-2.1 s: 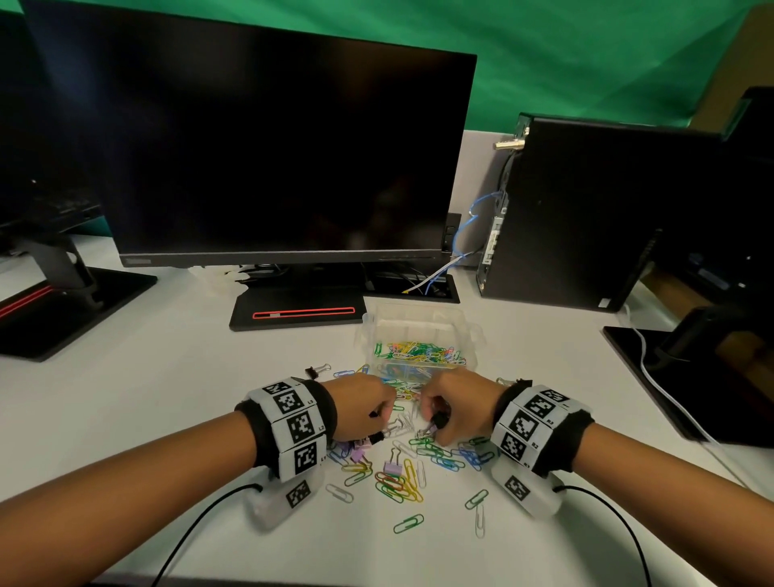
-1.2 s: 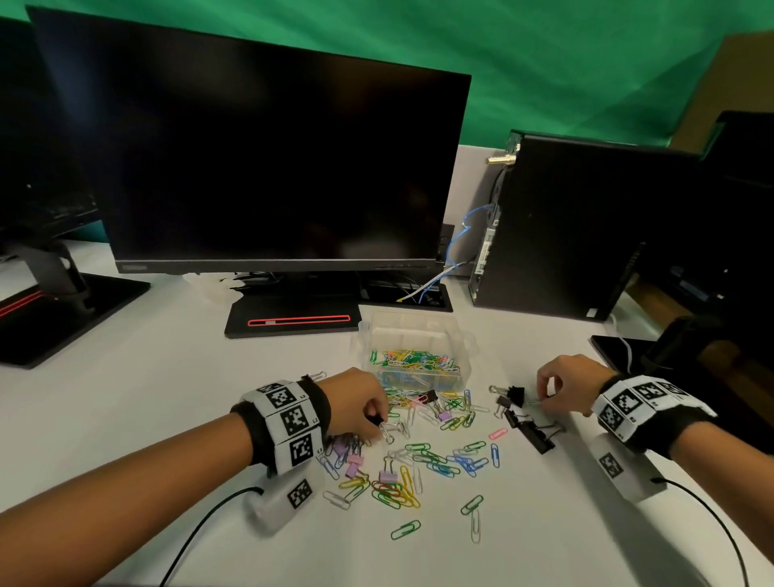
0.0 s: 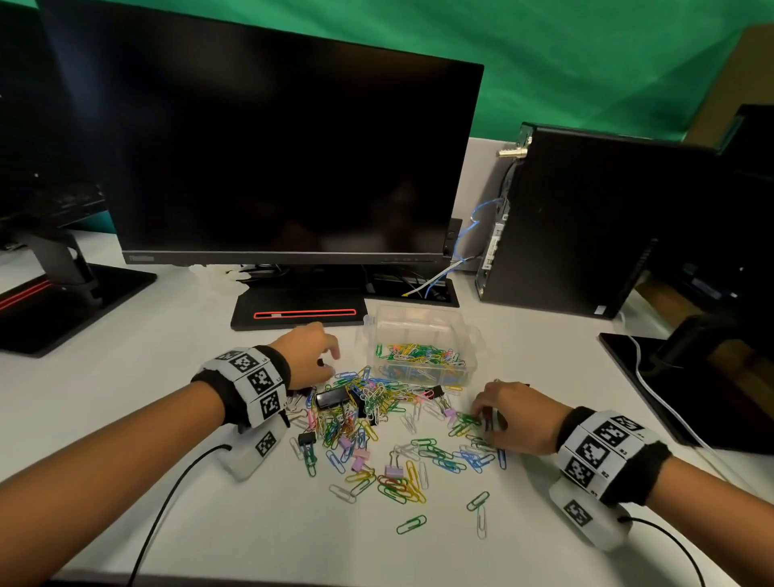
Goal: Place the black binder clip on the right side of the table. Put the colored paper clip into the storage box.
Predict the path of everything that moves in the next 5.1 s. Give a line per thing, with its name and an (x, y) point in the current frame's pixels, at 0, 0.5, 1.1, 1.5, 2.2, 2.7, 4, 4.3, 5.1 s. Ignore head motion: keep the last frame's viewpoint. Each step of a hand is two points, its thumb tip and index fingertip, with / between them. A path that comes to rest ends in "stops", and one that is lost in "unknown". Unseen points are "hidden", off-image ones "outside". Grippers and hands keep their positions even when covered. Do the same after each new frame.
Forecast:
small bunch of colored paper clips: hidden hidden hidden hidden (443, 438) (465, 378) (434, 355) (439, 354) hidden
small bunch of colored paper clips: hidden hidden hidden hidden (420, 447) (424, 439) (416, 349) (414, 349) hidden
left hand: (337, 368)/(339, 356) (396, 407)/(404, 375) (403, 477)/(425, 425) (380, 491)/(394, 417) (427, 506)/(437, 408) (423, 446)/(433, 435) (413, 342)/(422, 343) (417, 334)/(427, 337) (396, 451)/(404, 438)
right hand: (478, 427)/(466, 414) (472, 433)/(459, 421) (478, 509)/(447, 423) (428, 498)/(409, 408) (448, 447)/(442, 435) (475, 385)/(471, 377) (451, 352)/(434, 363) (452, 344)/(436, 352) (458, 431)/(438, 410)

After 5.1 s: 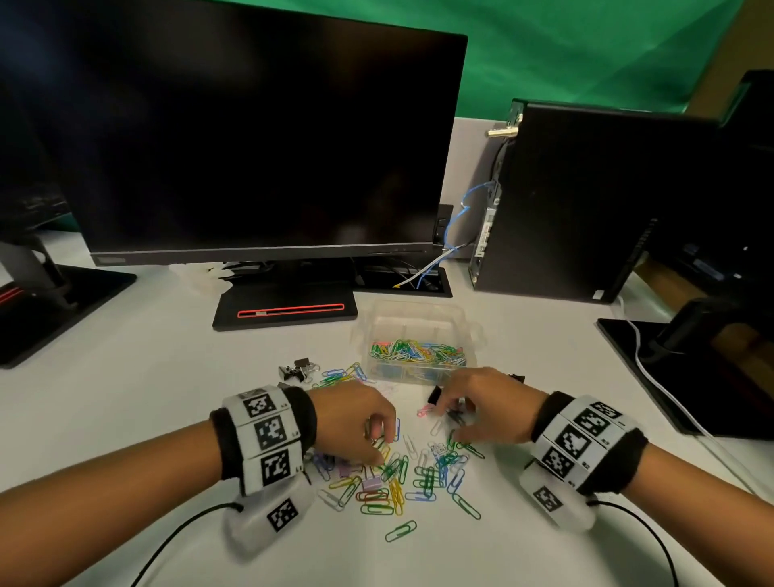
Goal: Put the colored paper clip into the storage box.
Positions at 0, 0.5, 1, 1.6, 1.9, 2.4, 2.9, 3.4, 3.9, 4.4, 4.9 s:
small black binder clip: hidden hidden hidden (358, 444) (358, 444) (358, 444) (367, 442) (382, 440) (381, 441) (457, 399) (501, 394)
purple and yellow binder clips: hidden hidden hidden (334, 445) (338, 448) (341, 447) (349, 452) (354, 449) (354, 446) (306, 395) (255, 387)
left hand: (384, 455)/(393, 441) (370, 442)/(373, 435) (344, 426)/(348, 420) (352, 465)/(347, 445) (357, 461)/(352, 442) (359, 471)/(358, 444) (374, 474)/(360, 442) (365, 461)/(362, 443) (362, 457)/(361, 440) (319, 404)/(311, 392) (266, 392)/(256, 386)
right hand: (449, 431)/(429, 409) (429, 480)/(410, 435) (367, 485)/(356, 468) (370, 475)/(361, 469) (380, 482)/(378, 467) (379, 434)/(368, 428) (372, 448)/(362, 434) (381, 439)/(376, 426) (376, 446)/(377, 431) (456, 405)/(457, 396) (512, 406)/(511, 399)

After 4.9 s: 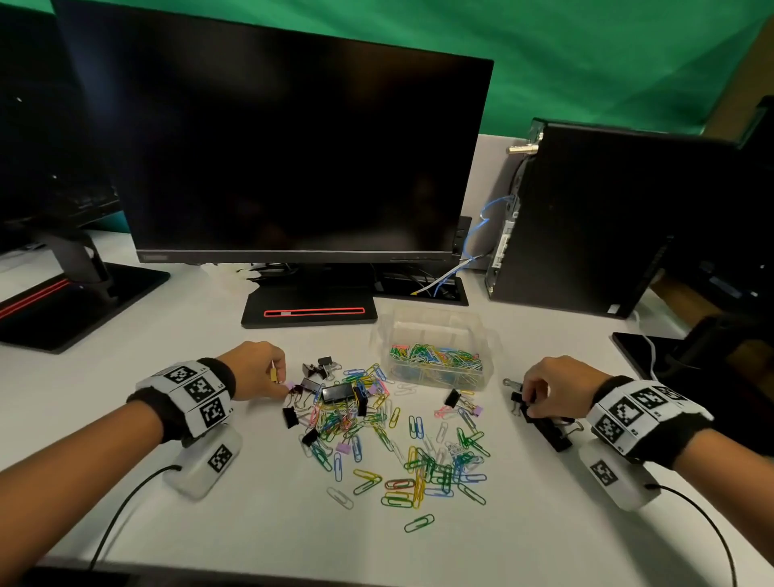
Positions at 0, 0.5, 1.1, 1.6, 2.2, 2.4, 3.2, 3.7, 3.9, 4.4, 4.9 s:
left hand: (291, 387)/(283, 380) (325, 387)/(329, 366) (350, 446)/(350, 443) (336, 419)/(335, 417) (345, 420)/(372, 411) (355, 423)/(374, 409) (367, 489)/(391, 433) (363, 494)/(380, 430) (355, 477)/(373, 426) (365, 498)/(368, 433) (394, 535)/(407, 421)
right hand: (527, 411)/(527, 403) (460, 449)/(450, 424) (408, 427)/(381, 403) (401, 444)/(372, 435) (405, 467)/(377, 472) (414, 438)/(389, 441) (426, 408)/(399, 393) (457, 477)/(423, 415) (471, 499)/(438, 419) (448, 491)/(422, 427) (451, 515)/(421, 414)

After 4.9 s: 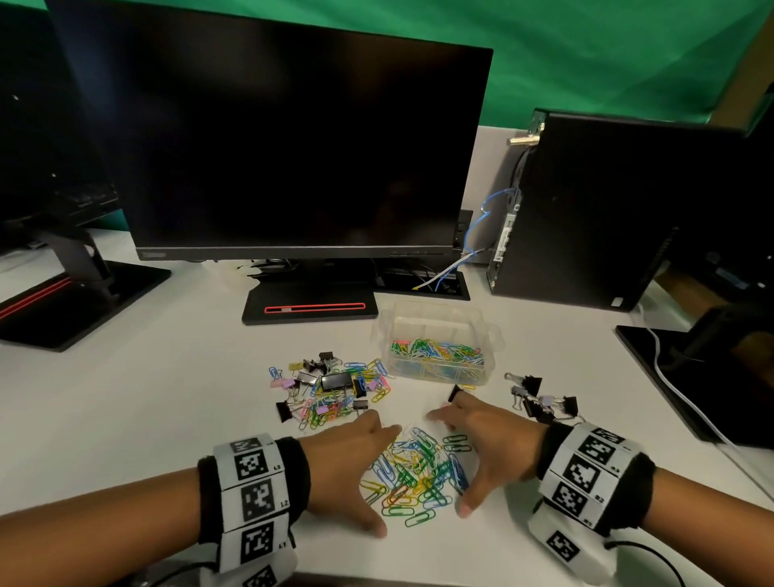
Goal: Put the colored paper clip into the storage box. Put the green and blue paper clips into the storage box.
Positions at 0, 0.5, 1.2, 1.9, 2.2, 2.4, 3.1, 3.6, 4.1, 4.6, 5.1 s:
small black binder clip: hidden hidden hidden hidden hidden (365, 424) (365, 424) (365, 423) (334, 431) (323, 441) (330, 436)
large bunch of colored paper clips: (417, 470) (417, 445) (414, 354) (427, 348) (427, 348) (427, 348) hidden hidden hidden hidden hidden
left hand: (394, 529)/(407, 416) (417, 467)/(414, 432) (420, 362)/(423, 354) (415, 324)/(431, 324) (405, 326)/(428, 327) (393, 339)/(425, 347) (368, 373)/(380, 386) (356, 421)/(383, 411) (330, 422)/(348, 424) (325, 432)/(325, 435) (332, 433)/(331, 428)
right hand: (451, 509)/(421, 409) (418, 469)/(410, 428) (445, 420)/(440, 418) (459, 340)/(439, 341) (462, 345)/(440, 356) (467, 342)/(446, 353) (459, 383)/(444, 391) (427, 429)/(403, 424) (409, 421)/(377, 421) (400, 441)/(371, 442) (386, 459)/(348, 445)

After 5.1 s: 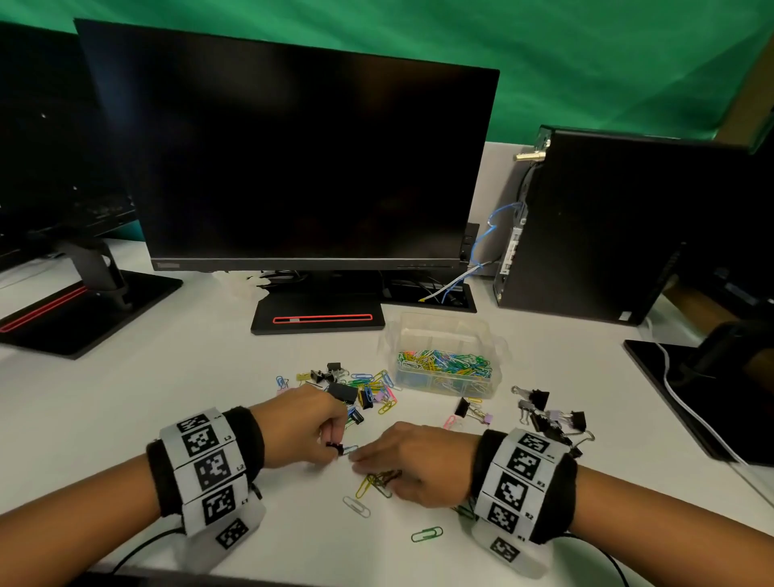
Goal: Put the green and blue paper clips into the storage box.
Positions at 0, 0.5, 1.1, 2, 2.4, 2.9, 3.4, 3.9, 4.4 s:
small black binder clip: (336, 448) (296, 441) hidden hidden hidden hidden hidden hidden hidden
bunch of colored paper clips: (428, 465) (428, 465) (428, 465) (436, 470) (433, 457) (430, 457) (430, 445) (444, 354) (440, 363)
left hand: (339, 444)/(338, 440) (303, 434)/(312, 425) (354, 501)/(362, 461) (428, 555)/(425, 435) (435, 494)/(422, 416) (429, 482)/(431, 441) (420, 443)/(415, 433) (433, 355)/(426, 353) (418, 356)/(438, 357)
right hand: (392, 472)/(354, 457) (388, 465)/(347, 448) (449, 479)/(418, 447) (462, 503)/(429, 414) (446, 488)/(429, 417) (434, 481)/(425, 434) (446, 453)/(452, 446) (455, 356)/(471, 354) (467, 361)/(452, 368)

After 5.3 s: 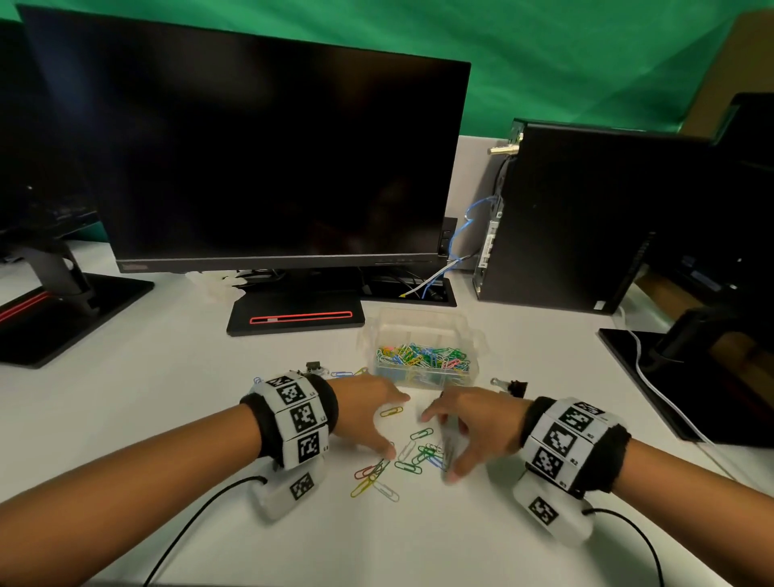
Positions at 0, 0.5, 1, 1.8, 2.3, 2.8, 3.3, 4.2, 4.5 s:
green and blue paper clips: (427, 455) (428, 454) (420, 453) (425, 446) (437, 431) (454, 369) (447, 354) hidden hidden
green and yellow paper clips: (370, 476) (380, 459) (386, 471) (390, 463) (398, 417) (418, 354) (418, 356) hidden hidden
green paper clip: hidden hidden hidden hidden (432, 437) (423, 428) (423, 428) (414, 440) hidden
left hand: (397, 450)/(407, 392) (381, 476)/(398, 439) (381, 469)/(384, 460) (386, 458)/(390, 446) (392, 409)/(397, 408) (418, 347)/(419, 342) (406, 349)/(421, 339) (415, 446)/(417, 435) (413, 443)/(410, 438)
right hand: (445, 473)/(418, 416) (431, 470)/(414, 441) (426, 456)/(423, 450) (429, 453)/(426, 447) (446, 432)/(443, 427) (453, 388)/(450, 382) (450, 351)/(448, 350) (442, 450)/(447, 442) (445, 446)/(449, 444)

